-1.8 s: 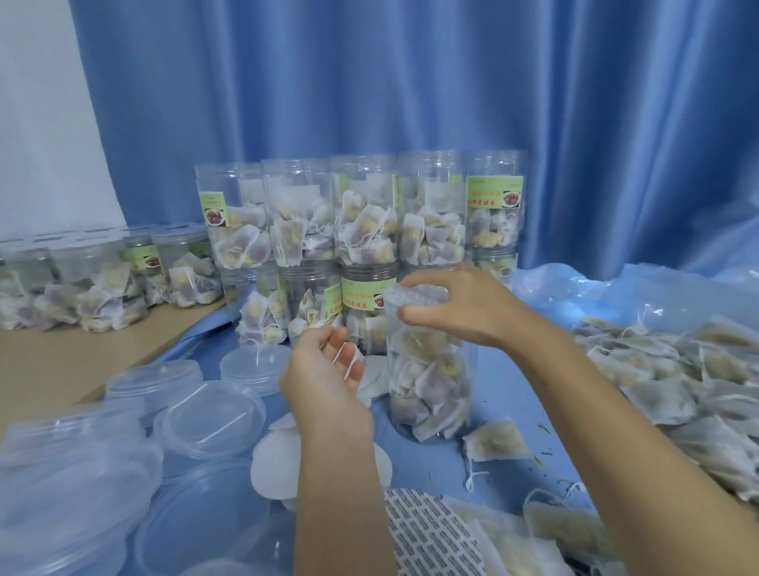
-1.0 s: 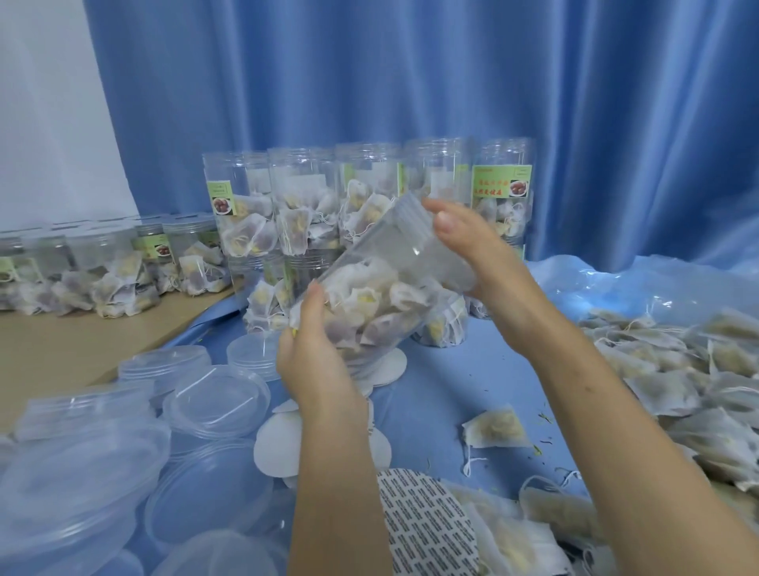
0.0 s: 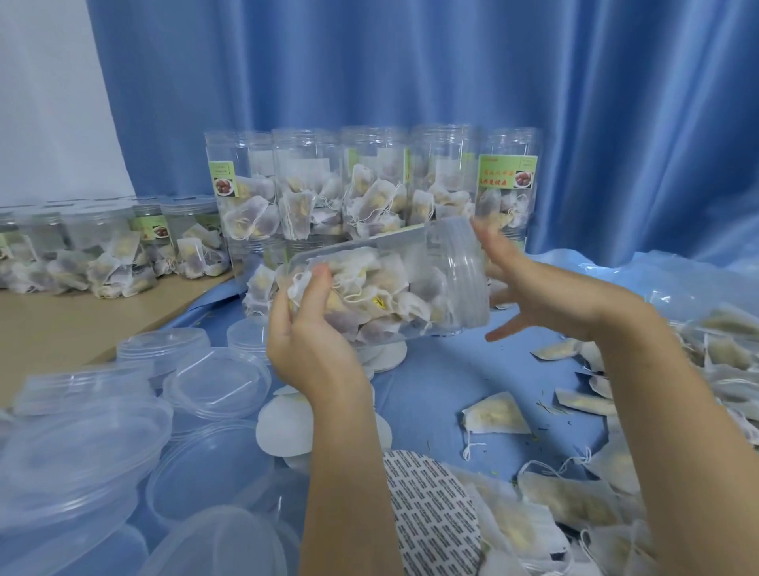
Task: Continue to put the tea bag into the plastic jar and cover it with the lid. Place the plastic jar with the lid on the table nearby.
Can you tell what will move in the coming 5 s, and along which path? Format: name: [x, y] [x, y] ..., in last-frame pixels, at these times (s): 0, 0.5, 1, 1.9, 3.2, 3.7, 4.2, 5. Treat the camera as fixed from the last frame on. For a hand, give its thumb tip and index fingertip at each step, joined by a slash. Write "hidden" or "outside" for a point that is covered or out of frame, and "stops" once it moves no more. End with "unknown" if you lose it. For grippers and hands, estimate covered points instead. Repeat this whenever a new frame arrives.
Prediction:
clear plastic jar of tea bags: [382, 285] [391, 297] [390, 294] [332, 285] [94, 304] [159, 252] stops
clear lid with printed liner: [465, 272] [464, 280] [437, 253] [335, 206] [70, 245] [147, 211] stops
left hand: [320, 268]/[300, 264] [332, 284]/[317, 287] [326, 286]/[339, 307] [366, 275]/[337, 209] outside [47, 304]/[59, 273] [232, 213]/[254, 187] [407, 168]/[389, 141]
right hand: [469, 243]/[441, 229] [459, 227]/[439, 225] [429, 222]/[425, 217] [281, 230]/[345, 166] outside/[57, 265] [49, 271]/[75, 251] [203, 178]/[195, 171] [423, 155]/[477, 93]

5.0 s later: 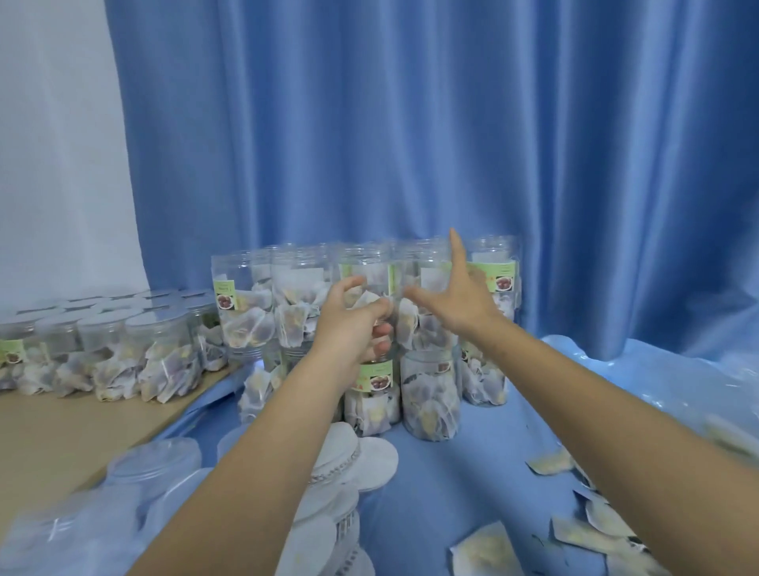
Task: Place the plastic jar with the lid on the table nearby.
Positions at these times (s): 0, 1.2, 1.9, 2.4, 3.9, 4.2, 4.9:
clear plastic jar of tea bags: [425, 297] [424, 469] [414, 483] [408, 472] stops
white tea bag: [486, 552] [486, 552] [470, 560] hidden hidden hidden hidden
round printed seal liner: hidden hidden hidden hidden [192, 490] [260, 444] [292, 445]
clear plastic lid: hidden hidden hidden hidden hidden [245, 439] [303, 477]
left hand: [388, 302]/[371, 277] [442, 479]/[376, 414] [391, 494]/[368, 447] [346, 486]/[340, 459] unknown
right hand: [404, 281]/[450, 225] [426, 464]/[448, 410] [466, 557]/[478, 553] [400, 406]/[406, 380] [206, 518]/[206, 497] [272, 398]/[269, 430] [364, 476]/[293, 419]

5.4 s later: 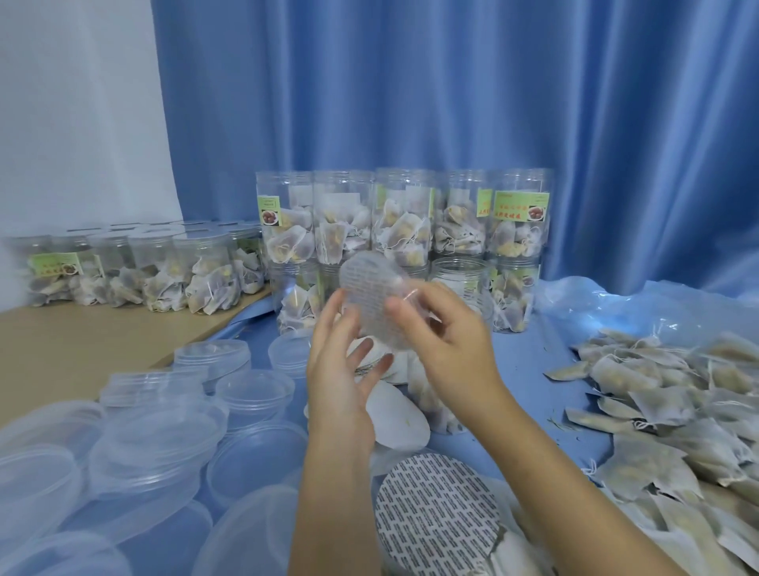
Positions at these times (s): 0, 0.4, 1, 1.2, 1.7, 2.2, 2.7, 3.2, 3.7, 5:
clear plastic jar of tea bags: [433, 401] [433, 401] [433, 401] [433, 401] [457, 375] [450, 301] [392, 334] [382, 340] [390, 334] [421, 319]
round printed seal liner: [379, 297] [388, 301] [439, 296] [449, 295] [452, 306] [492, 257] [463, 328] [455, 337] [462, 324] [462, 281]
clear plastic lid: [368, 311] [384, 303] [439, 300] [448, 300] [452, 310] [489, 259] [457, 328] [449, 337] [456, 324] [459, 285]
left hand: [353, 302]/[350, 284] [390, 301]/[372, 281] [394, 331]/[400, 327] [390, 338]/[396, 334] [403, 352]/[411, 351] [398, 300]/[405, 311] [348, 306]/[347, 326] [337, 306]/[337, 330] [345, 310]/[341, 322] [359, 308]/[392, 323]
right hand: [385, 300]/[378, 294] [368, 333]/[404, 250] [407, 315]/[418, 274] [411, 314]/[416, 283] [424, 348]/[429, 282] [456, 281]/[487, 212] [464, 368]/[459, 273] [461, 386]/[436, 289] [431, 378]/[451, 264] [436, 363]/[438, 294]

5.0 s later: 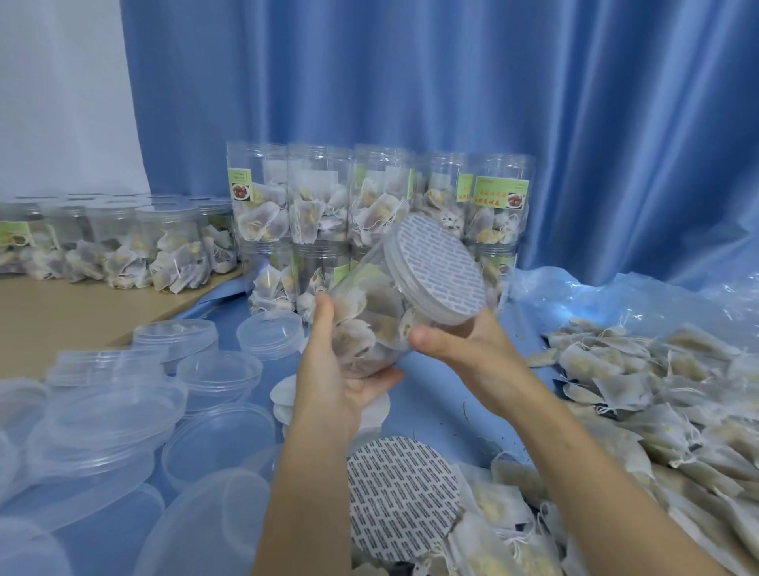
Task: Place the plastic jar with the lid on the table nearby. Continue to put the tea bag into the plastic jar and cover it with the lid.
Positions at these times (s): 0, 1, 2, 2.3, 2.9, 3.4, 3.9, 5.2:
clear plastic jar of tea bags: [394, 303] [147, 255] outside outside outside hidden hidden hidden
clear plastic jar with green label: [423, 258] [423, 258] [423, 258] [423, 258] [423, 258] [423, 258] [423, 258] [468, 346]
round printed seal liner: [438, 266] [128, 162] outside outside outside hidden hidden hidden
clear plastic lid: [434, 270] [129, 169] outside outside outside hidden hidden hidden
left hand: [327, 288]/[363, 305] [80, 287]/[6, 194] outside outside [108, 209]/[102, 177] [447, 243]/[445, 217] [411, 296]/[397, 279] [437, 290]/[438, 304]
right hand: [402, 346]/[410, 277] outside/[76, 168] outside outside [107, 187]/[96, 198] [442, 227]/[427, 235] [427, 281]/[443, 237] [533, 390]/[513, 381]

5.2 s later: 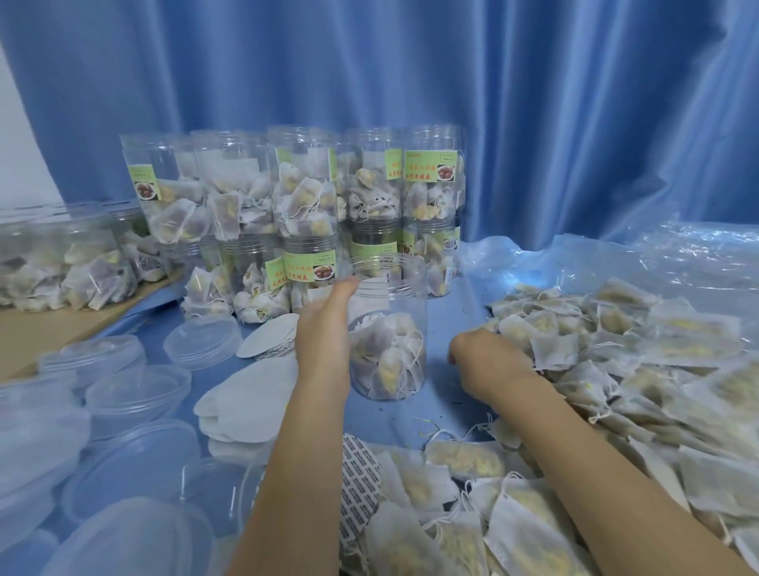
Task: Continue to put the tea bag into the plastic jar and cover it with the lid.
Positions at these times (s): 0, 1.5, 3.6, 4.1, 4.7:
clear plastic jar with green label: [387, 330] [356, 366] stops
round printed seal liner: hidden hidden [240, 315] [287, 243] [281, 245]
clear plastic lid: hidden hidden [197, 302] [251, 285] [274, 258]
left hand: [357, 276]/[359, 290] [253, 302]/[250, 288] [198, 326]/[205, 331] [232, 306]/[234, 299] [258, 252]/[270, 253]

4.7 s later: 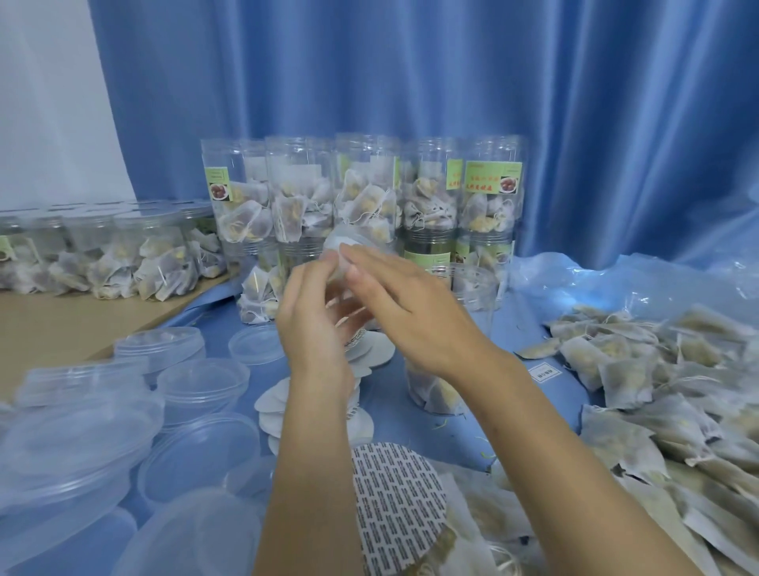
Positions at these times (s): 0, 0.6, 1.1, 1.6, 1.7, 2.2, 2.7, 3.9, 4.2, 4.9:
clear plastic jar with green label: [441, 378] [441, 378] [441, 378] [438, 345] [441, 346] [390, 279] [379, 289] [378, 222] [36, 252] outside
round printed seal liner: [359, 249] [379, 265] [427, 265] [440, 278] [443, 280] [449, 246] [454, 277] [389, 156] [177, 178] outside
clear plastic lid: [351, 261] [376, 267] [427, 270] [441, 282] [443, 285] [445, 249] [449, 278] [389, 163] [178, 186] outside
left hand: [337, 255]/[348, 256] [378, 258]/[370, 240] [375, 283]/[383, 287] [377, 308]/[381, 307] [377, 312]/[381, 313] [332, 264]/[336, 275] [332, 274]/[329, 283] [407, 252]/[362, 204] [205, 310]/[162, 210] outside
right hand: [340, 274]/[331, 256] [362, 302]/[377, 193] [391, 282]/[411, 242] [405, 303]/[416, 255] [408, 305]/[417, 258] [443, 240]/[430, 201] [429, 277]/[435, 219] [366, 215]/[393, 211] [112, 286]/[240, 208] outside

